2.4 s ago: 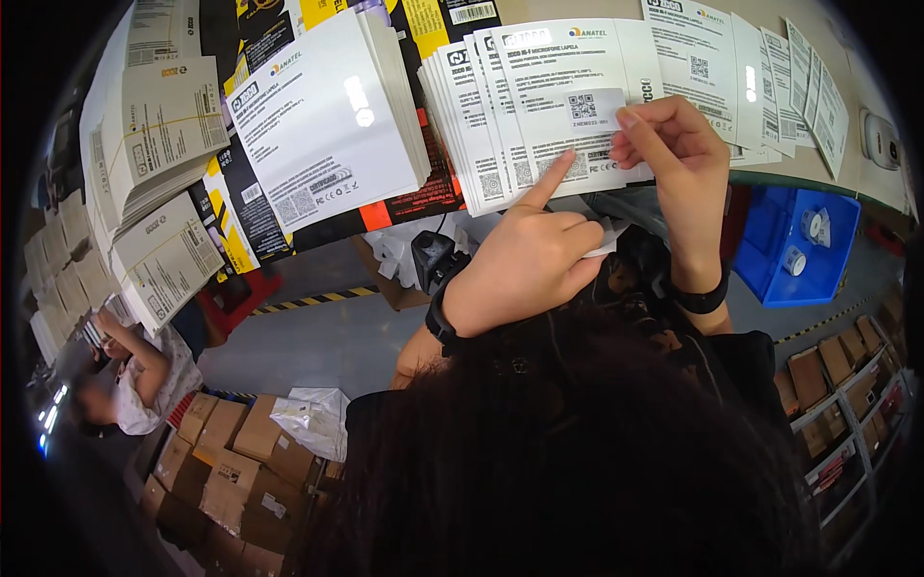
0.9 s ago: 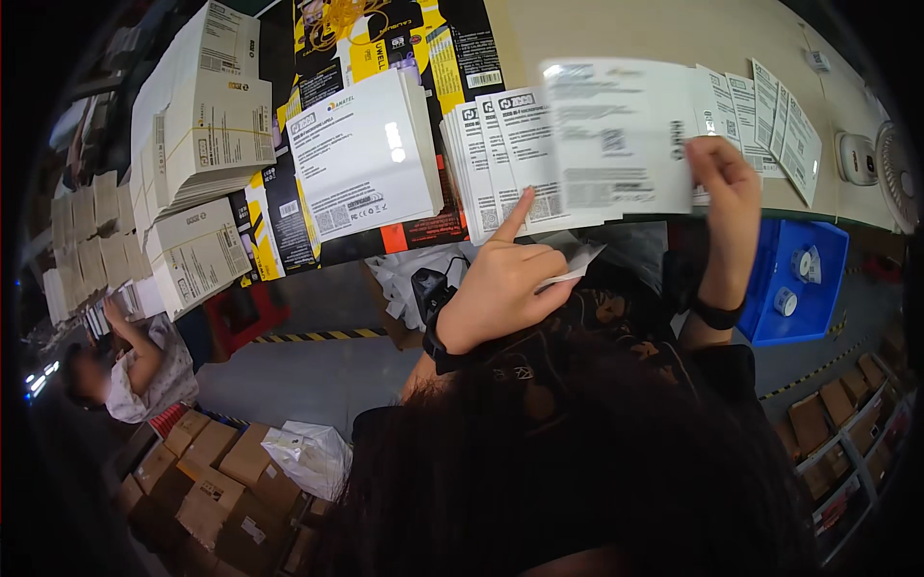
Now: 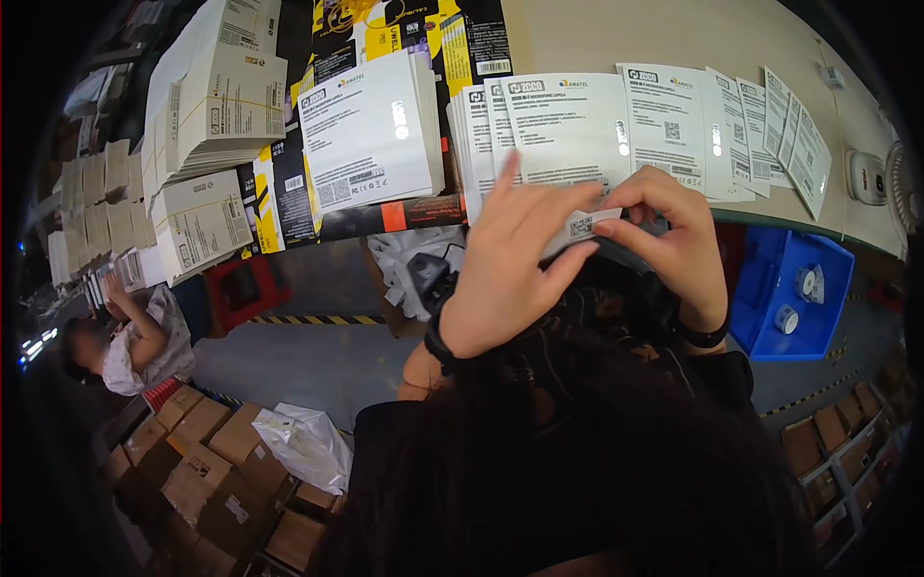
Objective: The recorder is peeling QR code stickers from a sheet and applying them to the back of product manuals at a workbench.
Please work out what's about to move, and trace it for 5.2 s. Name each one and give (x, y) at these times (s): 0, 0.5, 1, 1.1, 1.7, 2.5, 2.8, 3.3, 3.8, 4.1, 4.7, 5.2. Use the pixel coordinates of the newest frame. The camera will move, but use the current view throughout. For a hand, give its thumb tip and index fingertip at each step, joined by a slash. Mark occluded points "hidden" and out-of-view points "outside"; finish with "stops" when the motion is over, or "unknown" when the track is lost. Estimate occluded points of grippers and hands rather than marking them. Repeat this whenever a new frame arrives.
white sticker backing strip: (566, 238) (576, 229) (570, 221) (575, 221) (559, 222) (536, 198) (561, 205) (578, 237) (583, 242) (583, 243) (580, 241) (581, 250)
white printed manual card: (570, 133) (570, 133) (570, 133) (570, 133) (570, 133) (570, 133) (570, 133) (570, 133) (570, 133) (570, 133) (571, 142) (682, 131)
QR code sticker: (592, 224) (633, 170) (591, 129) (593, 125) (601, 122) (574, 110) (635, 98) (608, 79) (602, 72) (608, 69) (639, 81) (768, 106)
QR code sticker: hidden hidden (584, 211) (588, 207) (583, 212) (574, 197) (629, 184) (585, 155) (578, 152) (570, 147) (571, 148) (678, 138)
left hand: (581, 225)/(583, 202) (590, 243)/(574, 226) (581, 220)/(576, 198) (584, 215)/(576, 195) (588, 224)/(571, 205) (583, 212)/(561, 182) (572, 227)/(556, 183) (596, 257)/(580, 232) (591, 265)/(582, 237) (592, 266)/(582, 237) (591, 268)/(579, 231) (592, 281)/(581, 239)
right hand: (604, 225)/(610, 209) (640, 179)/(650, 148) (603, 213)/(618, 138) (601, 213)/(616, 139) (610, 198)/(633, 126) (603, 194)/(621, 109) (654, 180)/(679, 98) (610, 153)/(633, 98) (597, 148)/(626, 88) (595, 138)/(621, 83) (649, 144)/(660, 106) (764, 144)/(778, 131)

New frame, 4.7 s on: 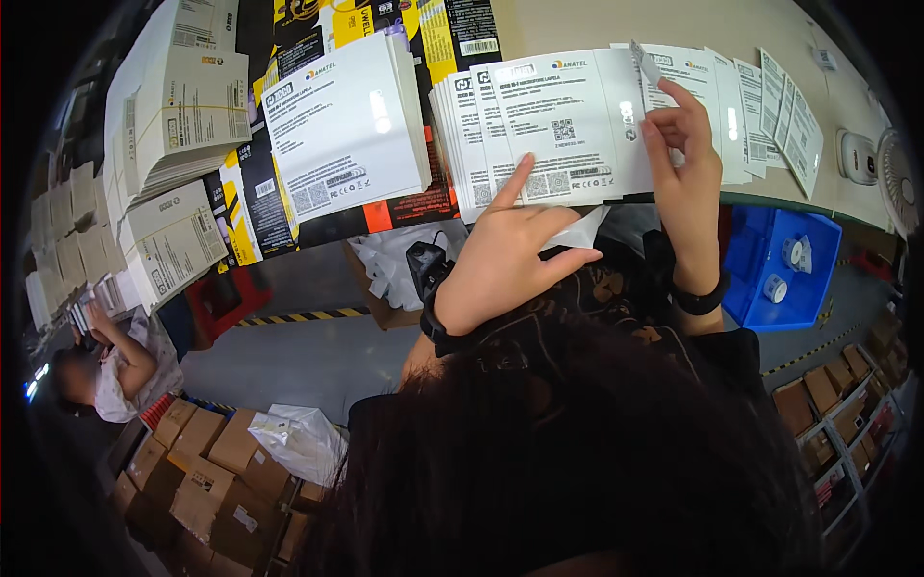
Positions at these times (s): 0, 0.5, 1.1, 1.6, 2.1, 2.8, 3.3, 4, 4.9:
white sticker backing strip: (580, 231) (583, 242) (584, 233) (583, 233) (583, 232) (575, 238) (560, 244) (564, 205) (533, 217)
white printed manual card: (566, 125) (682, 113) (682, 113) (682, 113) (682, 113) (682, 113) hidden hidden hidden
white printed manual card: hidden (553, 131) (553, 131) (553, 131) (553, 131) (561, 130) (676, 112) stops
QR code sticker: (645, 63) (778, 96) (565, 134) (562, 135) (557, 132) (556, 131) (671, 119) stops
QR code sticker: (564, 131) (679, 121) (679, 121) (679, 121) (679, 121) (679, 121) hidden hidden hidden
QR code sticker: hidden hidden hidden hidden hidden hidden hidden (557, 240) (670, 108)
left hand: (592, 258)/(579, 220) (596, 274)/(583, 230) (596, 258)/(579, 228) (597, 258)/(579, 229) (597, 255)/(577, 225) (586, 262)/(569, 235) (577, 282)/(567, 233) (587, 282)/(542, 196) (562, 232)/(544, 203)
right hand: (648, 126)/(660, 87) (767, 131)/(781, 117) (590, 131)/(593, 131) (585, 138)/(591, 137) (568, 124)/(619, 127) (631, 143)/(640, 133) (759, 143)/(765, 123) (582, 237)/(587, 225) (642, 179)/(671, 121)

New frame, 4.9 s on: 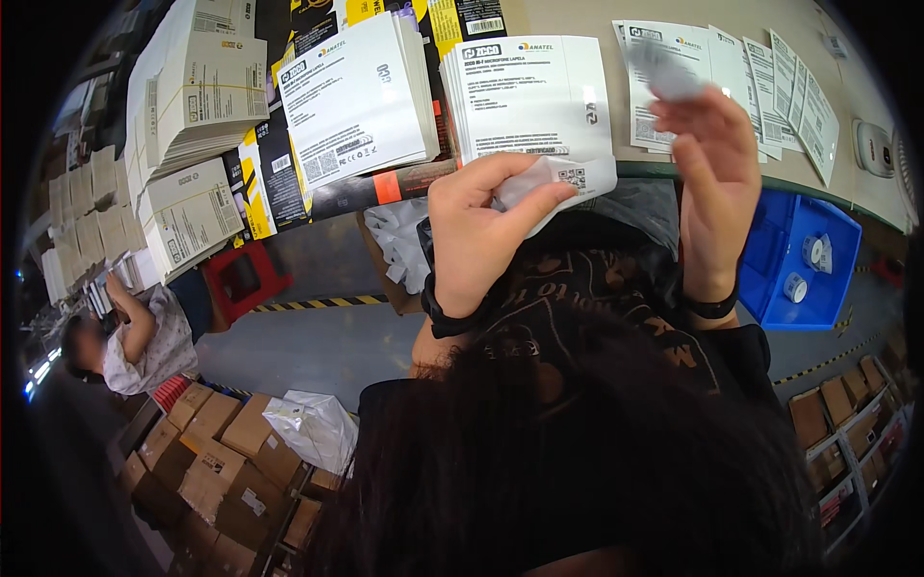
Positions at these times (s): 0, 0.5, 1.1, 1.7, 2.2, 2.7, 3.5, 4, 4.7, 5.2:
white sticker backing strip: (537, 185) (529, 182) (556, 201) (565, 217) (563, 219) (569, 237) stops
white printed manual card: (534, 104) (534, 104) (534, 104) (534, 104) (534, 104) (550, 109) (669, 86) stops
QR code sticker: (667, 69) (589, 64) (645, 23) (585, 29) (614, 30) (639, 32) (813, 75) (567, 114) (557, 111) (556, 110)
QR code sticker: (580, 179) (570, 169) (601, 122) (547, 113) (539, 109) (552, 113) (674, 89) (674, 89) (674, 89) hidden
left hand: (567, 200)/(548, 171) (571, 181)/(561, 164) (567, 196)/(543, 202) (571, 217)/(547, 223) (571, 219)/(547, 224) (568, 241)/(546, 243) (570, 245)/(544, 250) (566, 240)/(540, 244) (566, 239)/(540, 245) unknown
right hand: (644, 141)/(669, 83) (591, 176)/(609, 84) (624, 115)/(656, 48) (585, 118)/(626, 27) (543, 82)/(600, 1) (622, 108)/(644, 53) (754, 111)/(787, 81) (591, 103)/(591, 96) (568, 111)/(581, 95) (617, 97)/(620, 60)

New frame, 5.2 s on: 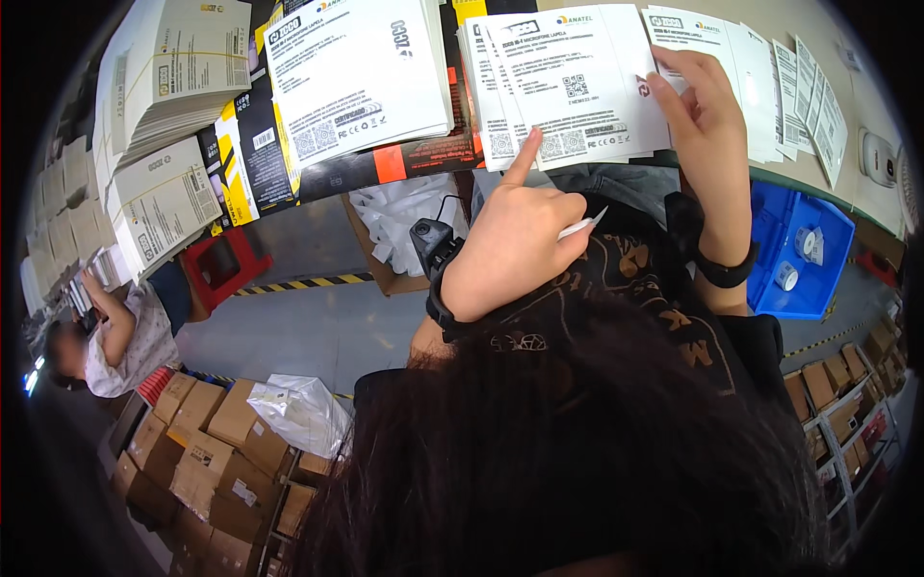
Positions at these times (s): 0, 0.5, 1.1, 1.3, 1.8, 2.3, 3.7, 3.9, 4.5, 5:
white sticker backing strip: (585, 228) (588, 231) (568, 205) (568, 177) (567, 184) (571, 174) (577, 187) (576, 187) (586, 198) (612, 212)
white printed manual card: (580, 87) (680, 75) (706, 77) (706, 77) (706, 77) (706, 77) (706, 77) (706, 77) (706, 77) hidden
white printed manual card: hidden (563, 83) (563, 83) (563, 83) (563, 83) (563, 83) (563, 83) (563, 83) (568, 86) (638, 75)
QR code sticker: (577, 88) (670, 70) (699, 86) (699, 86) (699, 86) (699, 86) (699, 86) (699, 86) hidden hidden
QR code sticker: hidden hidden (608, 181) (581, 166) (671, 105) (591, 49) (608, 19) (603, 20) (654, 23) (757, 24)
QR code sticker: hidden hidden hidden hidden hidden (595, 164) (571, 94) (568, 94) (567, 89) (629, 72)
right hand: (650, 81)/(655, 45) (754, 93)/(755, 61) (629, 200)/(612, 155) (609, 186)/(614, 165) (660, 127)/(676, 80) (608, 178)/(612, 79) (597, 85)/(631, 38) (590, 85)/(625, 37) (654, 93)/(673, 44) (721, 103)/(747, 56)

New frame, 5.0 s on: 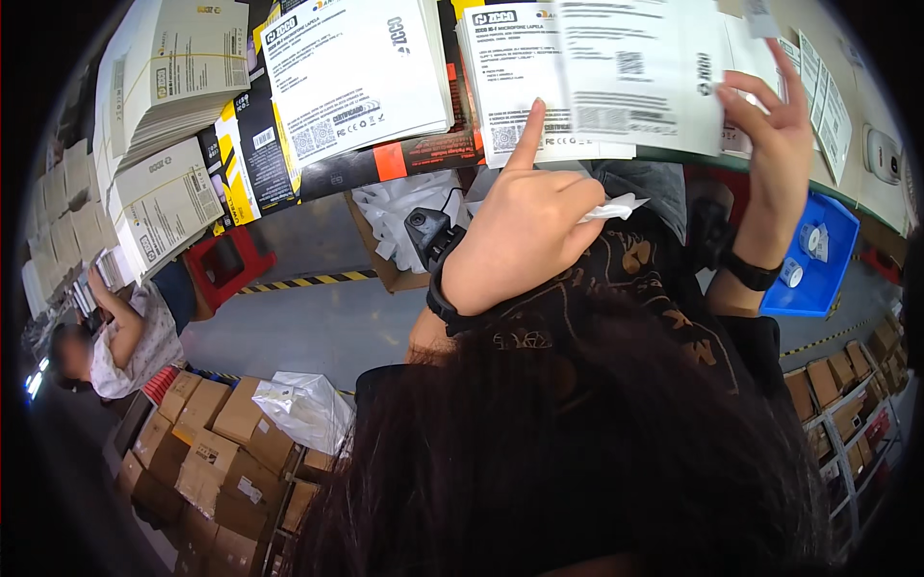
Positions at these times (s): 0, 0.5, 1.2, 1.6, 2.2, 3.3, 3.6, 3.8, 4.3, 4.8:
white sticker backing strip: (615, 208) (587, 211) (600, 215) (601, 215) (594, 208) (558, 174) (588, 187) (578, 180) (578, 175) (539, 171)
white printed manual card: (640, 69) (702, 78) (702, 78) (702, 78) (702, 78) hidden hidden hidden hidden hidden
white printed manual card: (527, 84) (527, 84) (527, 84) (527, 84) (554, 85) (702, 69) stops
QR code sticker: (759, 17) (689, 65) (558, 89) (551, 89) (547, 88) (694, 72) stops
QR code sticker: (631, 66) (698, 95) (698, 95) (698, 95) hidden hidden hidden hidden hidden hidden
QR code sticker: hidden hidden hidden hidden hidden (607, 170) (597, 166) (604, 153) (642, 150) (627, 20)
QR code sticker: hidden hidden hidden hidden hidden hidden (603, 207) (613, 196) (634, 172) (599, 166)
left hand: (595, 211)/(587, 209) (571, 213)/(563, 211) (574, 224)/(570, 221) (579, 223)/(570, 219) (582, 216)/(571, 216) (597, 167)/(581, 140) (616, 185)/(605, 143) (615, 187)/(592, 148) (614, 194)/(591, 168) (569, 166)/(557, 150)
right hand: (725, 97)/(750, 50) (729, 81)/(728, 62) (583, 85)/(587, 82) (571, 87)/(591, 82) (626, 38)/(619, 5) (638, 183)/(634, 161) (625, 172)/(634, 160) (630, 159)/(641, 151) (670, 142)/(681, 126) (611, 173)/(635, 51)

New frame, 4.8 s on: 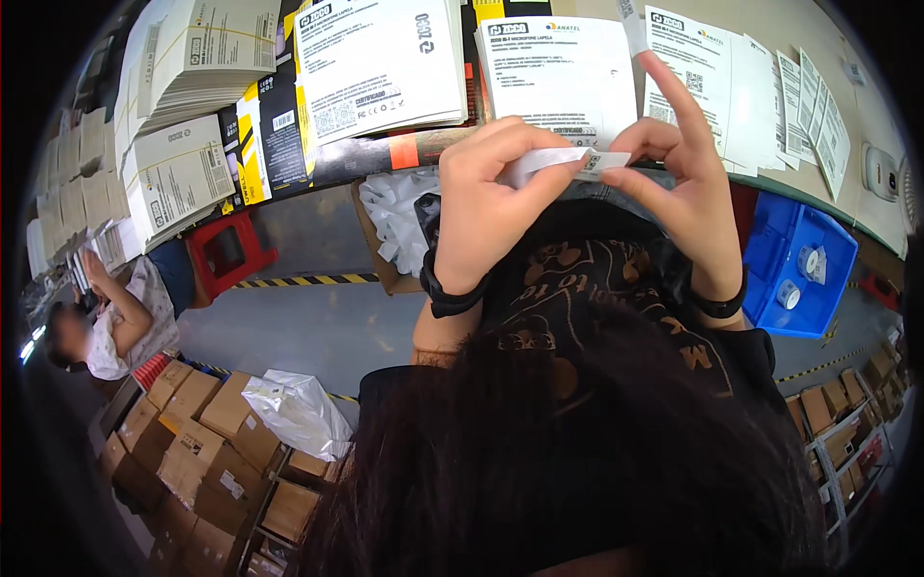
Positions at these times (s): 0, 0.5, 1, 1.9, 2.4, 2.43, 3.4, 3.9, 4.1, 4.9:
white sticker backing strip: (546, 164) (579, 171) (579, 188) (585, 208) (584, 206) (585, 205) (594, 213) (584, 220) stops
white printed manual card: (559, 81) (559, 81) (559, 81) (559, 81) (559, 81) (559, 81) (732, 82) stops
QR code sticker: (632, 29) (602, 36) hidden hidden hidden hidden hidden (567, 91) (566, 88) (558, 91)
QR code sticker: (602, 162) (588, 158) (621, 90) (552, 93) (554, 93) (554, 93) (724, 81) stops
left hand: (574, 162)/(564, 147) (582, 165)/(572, 153) (586, 189)/(562, 188) (591, 212)/(563, 209) (589, 211)/(564, 209) (589, 211)/(564, 209) (581, 229)/(557, 232) stops
right hand: (613, 169)/(638, 57) (606, 157)/(620, 60) (653, 84)/(686, 19) (587, 92)/(606, 30) (637, 54)/outside (638, 54)/(642, 0) (780, 97)/(825, 75) (592, 84)/(597, 78) (585, 86)/(593, 84) (580, 78)/(615, 85)

